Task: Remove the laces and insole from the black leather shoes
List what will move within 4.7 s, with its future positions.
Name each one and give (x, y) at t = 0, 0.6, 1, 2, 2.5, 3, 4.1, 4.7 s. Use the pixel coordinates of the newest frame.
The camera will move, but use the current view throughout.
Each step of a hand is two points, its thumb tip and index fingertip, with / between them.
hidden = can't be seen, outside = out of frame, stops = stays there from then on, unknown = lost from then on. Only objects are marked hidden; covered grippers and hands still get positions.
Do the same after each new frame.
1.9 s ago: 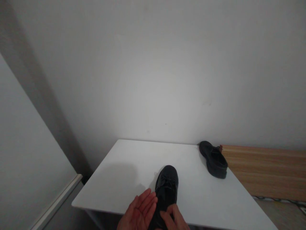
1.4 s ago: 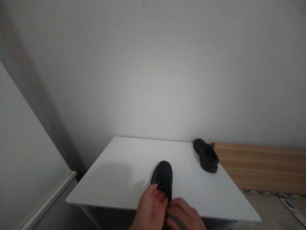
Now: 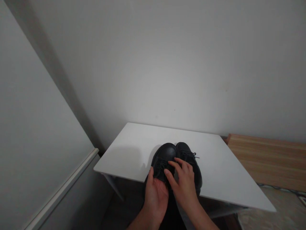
black shoelace: (164, 167) (164, 176) (167, 175) (168, 174) (169, 183) (166, 185) (166, 180) (170, 190)
left hand: (155, 166)/(163, 160) (153, 174)/(163, 172) (154, 177)/(163, 182) (156, 179)/(167, 177) (152, 176)/(165, 172) (152, 175)/(166, 173) (155, 177)/(164, 172) (151, 171)/(160, 169)
right hand: (168, 170)/(168, 165) (170, 185)/(170, 182) (170, 205)/(179, 217) (167, 198)/(171, 203) (174, 198)/(177, 210) outside (172, 189)/(172, 188) (185, 205)/(174, 199)

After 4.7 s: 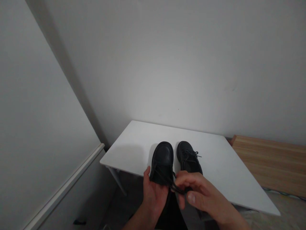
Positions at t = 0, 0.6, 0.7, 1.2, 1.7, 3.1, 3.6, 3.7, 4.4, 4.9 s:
black leather shoe: (162, 165) (165, 165) (165, 166) (165, 151) (167, 154) stops
black shoelace: (170, 181) (170, 183) (169, 186) (169, 167) (168, 176) (218, 112) (176, 136) (173, 142) (178, 158) (186, 134)
left hand: (153, 166)/(162, 164) (157, 163)/(167, 161) (158, 162)/(169, 160) (156, 148)/(168, 148) (157, 149)/(170, 147) (160, 145)/(165, 141) (159, 150)/(165, 145) (158, 150)/(166, 145) (159, 150)/(169, 146) (160, 148)/(167, 144)
right hand: (184, 194)/(174, 190) (174, 206)/(184, 209) (173, 213)/(182, 212) (173, 183)/(170, 180) (178, 206)/(177, 204) (278, 82)/(275, 99) (177, 136)/(180, 135) (173, 143)/(175, 138) (173, 152)/(181, 155) (185, 127)/(190, 137)

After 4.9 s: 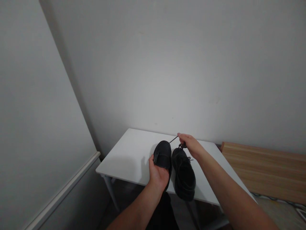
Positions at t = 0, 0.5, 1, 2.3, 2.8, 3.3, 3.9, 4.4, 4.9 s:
black leather shoe: (163, 160) (164, 161) (163, 174) (162, 166) (162, 166) (162, 168) (164, 172) (161, 167) (161, 167)
black shoelace: (179, 141) (144, 131) (154, 154) (126, 160) stops
gray insole: hidden hidden hidden hidden hidden hidden (158, 159) (129, 146) (125, 157)
left hand: (156, 154)/(162, 150) (160, 155)/(168, 151) (143, 152)/(154, 151) (156, 177)/(160, 169) (160, 179)/(163, 176) (160, 179)/(162, 176) (161, 166)/(159, 164) (113, 154)/(113, 152) (114, 162)/(105, 157)
right hand: (177, 134)/(182, 143) (152, 121)/(147, 125) (153, 140)/(150, 145) unknown

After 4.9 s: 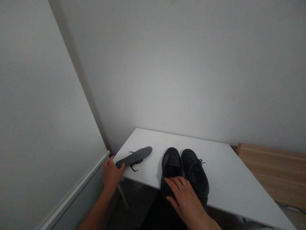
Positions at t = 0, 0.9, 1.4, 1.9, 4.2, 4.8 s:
black leather shoe: (172, 169) (150, 153) (137, 132) (138, 132) (139, 137) (139, 137)
black leather shoe: (195, 174) (195, 172) hidden hidden (185, 160) (184, 154)
black shoelace: (197, 164) (197, 162) hidden hidden (198, 181) (185, 175)
left hand: (123, 162)/(115, 156) (147, 150)/(145, 153) (134, 135)/(133, 135) (136, 142)/(137, 140) (170, 158)/(184, 161) (171, 158)/(185, 155)
right hand: (170, 197)/(165, 181) (186, 193)/(187, 185) unknown

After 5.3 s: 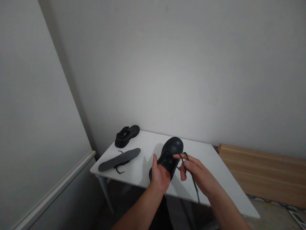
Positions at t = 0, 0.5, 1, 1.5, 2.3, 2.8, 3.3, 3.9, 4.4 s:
black shoelace: (184, 162) (172, 178) (173, 167) (177, 166) (185, 170) (183, 175) (178, 170) (207, 150) (214, 151)
left hand: (157, 154)/(170, 153) (160, 154)/(171, 152) (162, 158)/(172, 155) (158, 155)/(172, 153) (159, 157)/(174, 155) (160, 159)/(174, 156) (161, 157)/(171, 154) (166, 160)/(170, 154) (167, 160)/(172, 157)
right hand: (184, 163)/(176, 166) outside (173, 162)/(173, 161) (176, 169)/(183, 174) (198, 185)/(182, 184) (199, 187)/(192, 201) (180, 175)/(179, 176) (242, 141)/(246, 159) (223, 142)/(230, 139)

